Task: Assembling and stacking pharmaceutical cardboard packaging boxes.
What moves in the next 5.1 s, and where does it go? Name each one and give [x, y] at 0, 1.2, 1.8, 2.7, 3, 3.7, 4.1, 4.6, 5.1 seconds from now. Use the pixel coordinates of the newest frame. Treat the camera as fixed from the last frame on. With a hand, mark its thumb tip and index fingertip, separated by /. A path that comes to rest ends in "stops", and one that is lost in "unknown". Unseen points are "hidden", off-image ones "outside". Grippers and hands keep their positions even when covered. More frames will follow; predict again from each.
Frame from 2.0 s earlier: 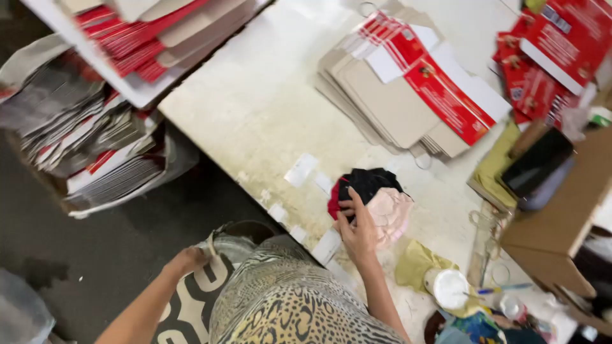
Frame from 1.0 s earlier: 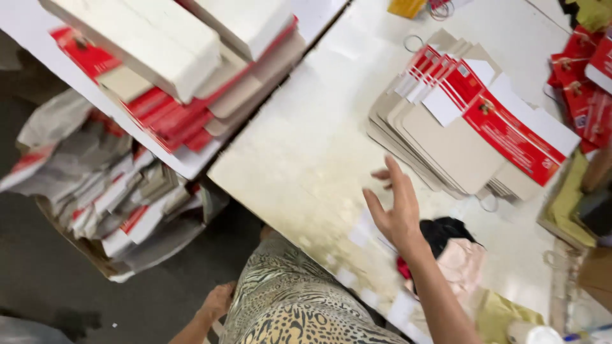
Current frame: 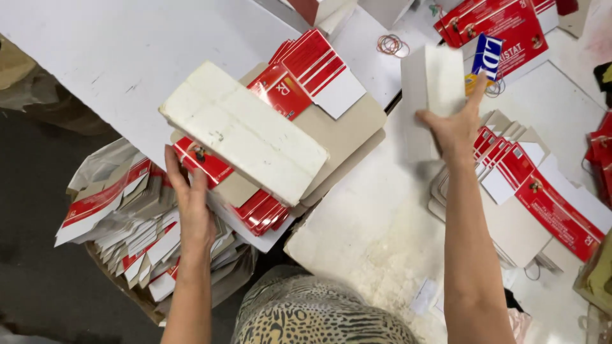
white rectangular block: [433, 98] [403, 124] stops
worn cream-white taped block: [245, 132] [449, 123] [459, 122] stops
stack of folded red cartons: [287, 134] [280, 138] [277, 148] [196, 66] [197, 65] [183, 97] [179, 93] [193, 95] [195, 105]
large white box with red sides: [320, 10] [320, 10] [320, 10] [320, 2] outside [215, 16] [234, 25] stops
long white box with black marks: [282, 14] [282, 14] [282, 14] [282, 14] [282, 14] [282, 14] [316, 4] [349, 38] [372, 64]
left hand: [199, 169]/[169, 150] [220, 176]/[159, 167] [215, 181]/[190, 174] [132, 97]/[68, 83] [145, 96]/[81, 77] [143, 102]/[87, 87] [137, 100]/[83, 90] [147, 101]/[99, 91] [149, 108]/[107, 98]
right hand: [416, 122]/[479, 76] [429, 146]/[483, 99] [350, 101]/[347, 82] unknown

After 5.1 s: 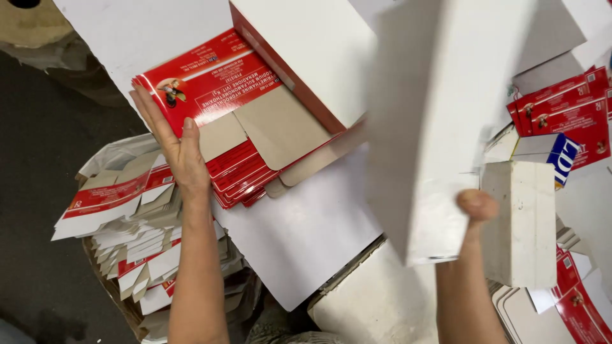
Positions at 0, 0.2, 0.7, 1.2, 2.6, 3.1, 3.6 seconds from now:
worn cream-white taped block: [521, 224] [521, 224] [521, 224] [526, 204] [496, 198] stops
stack of folded red cartons: [239, 115] [211, 142] [281, 136] stops
long white box with black marks: [445, 119] [257, 112] [212, 63] [196, 71] hidden hidden hidden
left hand: [192, 114]/[141, 92] [185, 117]/[136, 91] [175, 104]/[133, 77] [136, 197]/[100, 191] unknown
right hand: [435, 166]/[433, 138] [302, 159]/[318, 63] [301, 167]/[356, 89] [486, 209]/[571, 190] outside outside outside

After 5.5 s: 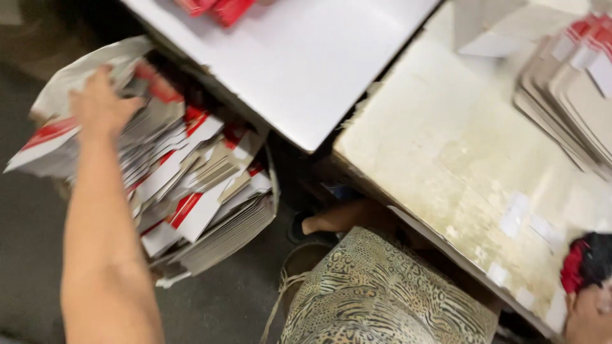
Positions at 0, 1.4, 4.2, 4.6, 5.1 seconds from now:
bundle of flat red carton blanks: [72, 134] [90, 131] [474, 200] [472, 196] [499, 245]
left hand: [144, 101]/[115, 69] [176, 95]/[139, 63] [409, 148]/[426, 73] [379, 128]/[372, 97] [422, 107]/[433, 114]
right hand: [590, 292]/[610, 292] [584, 279]/[573, 279] [578, 322]/[601, 282] [564, 304]/outside outside

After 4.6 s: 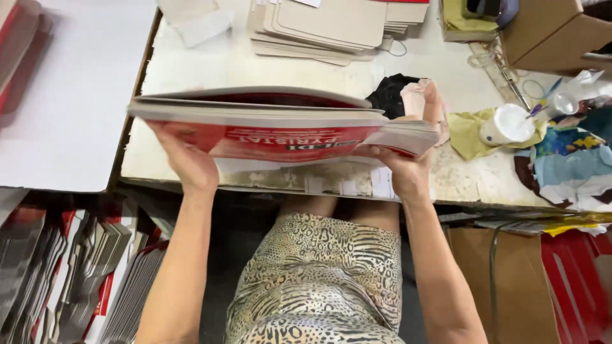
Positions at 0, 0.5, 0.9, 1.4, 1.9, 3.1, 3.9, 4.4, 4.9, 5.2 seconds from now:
bundle of flat red carton blanks: [282, 124] [309, 126] outside outside [308, 32] stops
black, pink and red cloth bundle: [406, 100] [406, 100] [406, 100] [415, 92] [421, 75] [417, 85] stops
red and white printed carton: hidden hidden hidden outside outside [395, 179] [328, 175] [331, 177] stops
left hand: [150, 131]/[151, 111] [194, 90]/[212, 88] [235, 1]/outside outside outside [316, 125]/[310, 119] [276, 149]/[265, 120] [283, 152]/[274, 122] [304, 177]/[281, 134] [303, 176]/[279, 133]
right hand: [367, 153]/[409, 107] [388, 146]/[421, 78] outside [393, 134]/[414, 93] [414, 98]/[435, 60] [506, 165]/[516, 114] [386, 160]/[416, 122] [452, 143]/[455, 120] [521, 124]/[510, 109] [427, 136]/[418, 129]

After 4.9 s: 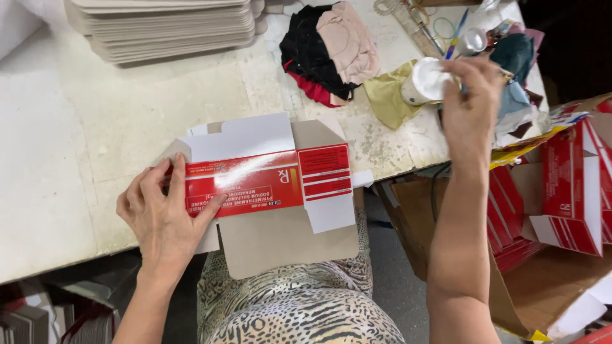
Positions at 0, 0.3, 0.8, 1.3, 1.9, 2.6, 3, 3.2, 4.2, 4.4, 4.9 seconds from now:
red and white printed carton: [263, 191] [257, 191] [258, 192] [265, 199] [237, 205] [246, 225] [250, 226] [243, 219] [231, 195] stops
red and white printed carton: [156, 9] [156, 9] [156, 9] [156, 9] [156, 9] [156, 9] [156, 9] [156, 9] [156, 9] outside [155, 24]
left hand: [224, 202]/[178, 161] [222, 202]/[174, 162] [222, 202]/[172, 167] [222, 204]/[172, 186] [215, 137]/[220, 114] [244, 215]/[234, 217] [238, 194]/[223, 186] [237, 190]/[226, 187] [225, 175]/[203, 133] [232, 180]/[203, 133] [231, 175]/[205, 133]
right hand: [439, 91]/[427, 76] [349, 120]/[337, 115] [346, 129]/[335, 127] [224, 164]/[185, 166] [269, 190]/[307, 98] [220, 158]/[175, 84] [237, 172]/[173, 119] [267, 142]/[241, 86] [187, 47]/outside outside [148, 83]/[76, 48]

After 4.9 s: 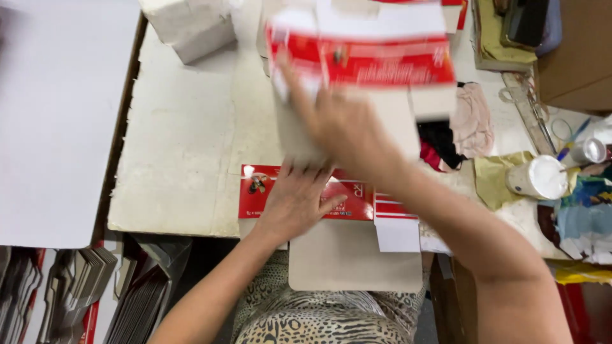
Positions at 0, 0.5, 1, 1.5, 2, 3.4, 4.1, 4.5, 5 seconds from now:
red and white printed carton: [331, 208] [261, 206] stops
red and white printed carton: [361, 67] [354, 203] [412, 250] [336, 212] [354, 218] [341, 232] [338, 238] [347, 256] [373, 271]
left hand: [344, 198]/[333, 153] [307, 196]/[295, 162] [305, 174]/[298, 137] [235, 153]/[257, 146] [289, 197]/[268, 154] [310, 209]/[277, 184] [347, 162]/[370, 121] [363, 217]/[352, 209] [377, 239]/[368, 238]
right hand: [314, 103]/[287, 65] [441, 168]/[492, 133] [519, 201]/[577, 152] [396, 183]/[451, 143] [376, 194]/[430, 155] [324, 172]/[296, 152] [424, 200]/[481, 176] [391, 218]/[407, 160] [367, 192]/[338, 136]

